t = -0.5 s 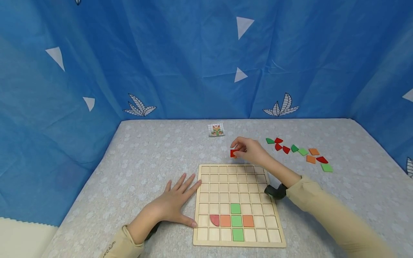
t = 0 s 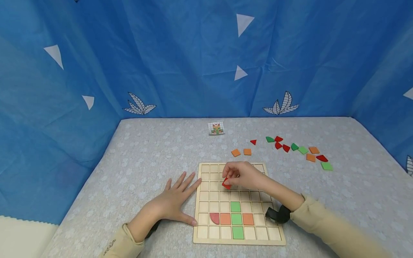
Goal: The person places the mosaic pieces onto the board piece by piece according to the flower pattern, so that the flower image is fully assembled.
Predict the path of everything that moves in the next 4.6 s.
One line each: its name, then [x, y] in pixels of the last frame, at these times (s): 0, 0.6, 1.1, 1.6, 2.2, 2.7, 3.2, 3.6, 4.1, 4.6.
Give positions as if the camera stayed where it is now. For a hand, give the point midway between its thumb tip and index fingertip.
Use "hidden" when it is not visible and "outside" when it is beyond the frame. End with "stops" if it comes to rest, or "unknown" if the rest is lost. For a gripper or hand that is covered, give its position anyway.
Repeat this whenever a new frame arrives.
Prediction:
red quarter-circle tile: [226, 184] [223, 203] [224, 207] stops
right hand: [224, 182] [221, 202] [221, 208] [221, 209] [230, 171] [251, 145] [249, 153] [249, 153] [250, 151] [249, 155]

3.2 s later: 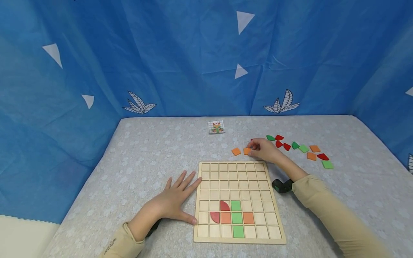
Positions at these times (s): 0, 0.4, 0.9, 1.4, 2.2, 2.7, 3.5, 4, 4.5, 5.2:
orange square tile: [248, 151] [248, 151] [248, 151] [248, 155] [234, 189] [235, 194] stops
right hand: [249, 152] [249, 152] [250, 150] [249, 154] [235, 188] [236, 193] [265, 147] [284, 142] [280, 145] [279, 144]

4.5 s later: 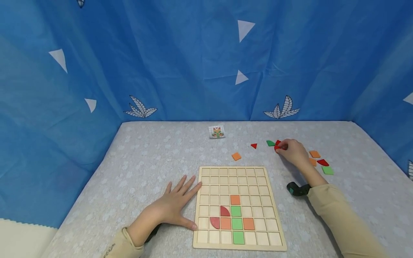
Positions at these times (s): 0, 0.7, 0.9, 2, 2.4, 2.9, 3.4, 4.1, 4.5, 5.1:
red quarter-circle tile: [277, 147] [277, 148] [274, 149] [254, 185] [247, 202] [247, 209] stops
right hand: [280, 149] [279, 149] [277, 147] [255, 184] [249, 201] [247, 209] [245, 210] [244, 208] [246, 201] [292, 150]

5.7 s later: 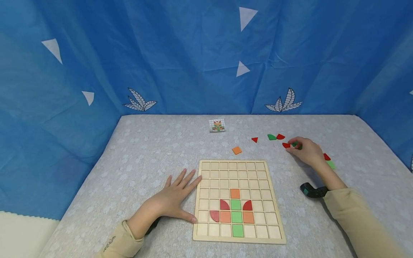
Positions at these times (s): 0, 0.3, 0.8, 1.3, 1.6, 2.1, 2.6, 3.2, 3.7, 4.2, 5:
red quarter-circle tile: [286, 145] [288, 145] [286, 148] [279, 156] [270, 170] [260, 208] [260, 215] stops
right hand: [291, 147] [292, 147] [291, 149] [282, 155] [272, 169] [262, 207] [261, 215] [258, 217] [282, 164] [299, 139] [307, 147]

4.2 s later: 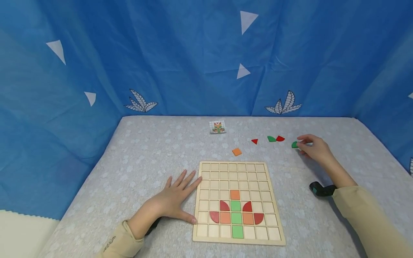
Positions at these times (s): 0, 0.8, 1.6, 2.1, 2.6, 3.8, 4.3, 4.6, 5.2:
light green square tile: [305, 148] [305, 148] [295, 146] [268, 174] [259, 202] [258, 206] stops
right hand: [299, 141] [307, 149] [296, 143] [269, 172] [260, 201] [284, 169] [337, 162] [332, 165] [330, 167]

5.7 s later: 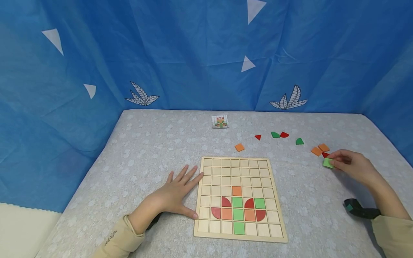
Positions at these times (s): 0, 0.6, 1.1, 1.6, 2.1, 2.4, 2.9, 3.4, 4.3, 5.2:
light green square tile: [328, 163] [271, 166] [239, 175] [221, 189] [215, 196] [216, 198] stops
right hand: [330, 160] [274, 165] [239, 174] [220, 187] [214, 195] [215, 198] [214, 200] [214, 197] [294, 141] [326, 149]

